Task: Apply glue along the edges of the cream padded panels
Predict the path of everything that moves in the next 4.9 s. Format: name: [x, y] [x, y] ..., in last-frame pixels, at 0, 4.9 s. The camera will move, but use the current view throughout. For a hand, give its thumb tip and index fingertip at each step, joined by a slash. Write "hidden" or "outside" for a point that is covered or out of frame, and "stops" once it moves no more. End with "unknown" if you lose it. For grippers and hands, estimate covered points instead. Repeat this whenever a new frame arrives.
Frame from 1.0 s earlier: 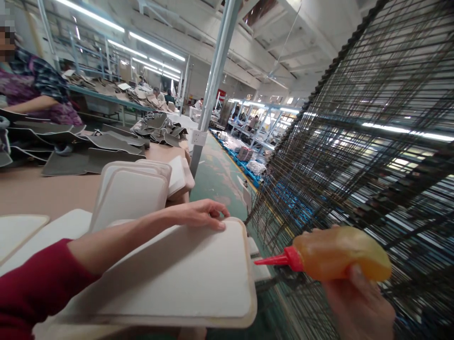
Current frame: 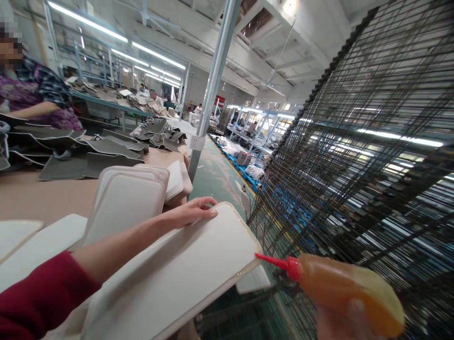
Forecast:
cream padded panel with rounded corners: [174, 279] [213, 232]
left hand: [221, 213]/[218, 212] [194, 192]/[196, 193]

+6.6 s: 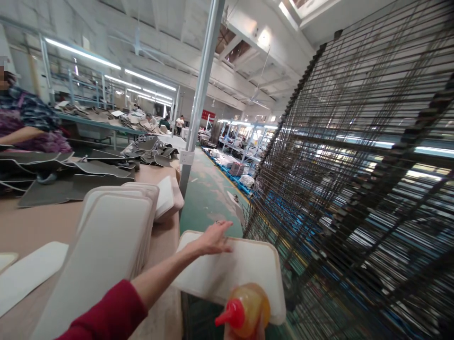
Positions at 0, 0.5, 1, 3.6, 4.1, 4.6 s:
amber glue bottle with red nozzle: hidden hidden [396, 335] outside outside outside
cream padded panel with rounded corners: [227, 273] [213, 267] [223, 300] [208, 279] [206, 271] [204, 278]
left hand: [231, 251]/[234, 229] [223, 245]/[231, 238] [234, 263]/[246, 255] [220, 247]/[233, 246] [217, 244]/[228, 238] [212, 247]/[225, 239]

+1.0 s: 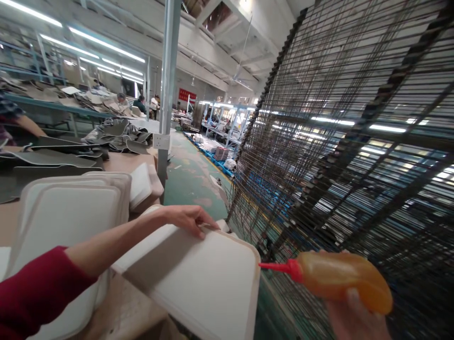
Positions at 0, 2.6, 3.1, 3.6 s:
amber glue bottle with red nozzle: [339, 278] [347, 326] [327, 312] [309, 299]
cream padded panel with rounded corners: [195, 279] [179, 262] [180, 255] [179, 261]
left hand: [206, 244]/[220, 234] [191, 231]/[207, 228] [189, 228]/[203, 221] [186, 231]/[201, 222]
right hand: [344, 286]/[345, 267] outside/[330, 298] unknown

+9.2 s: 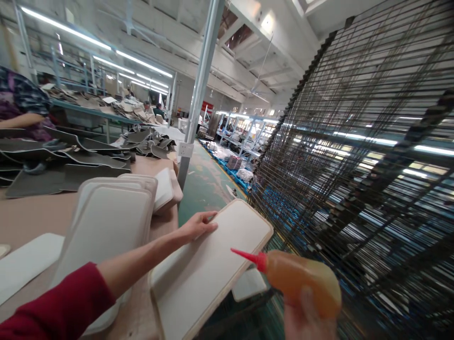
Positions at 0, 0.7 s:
amber glue bottle with red nozzle: [298, 279] [261, 294]
left hand: [220, 228]/[221, 218] [206, 235]/[221, 218]
right hand: [301, 283]/[305, 272] [264, 295]/[279, 275]

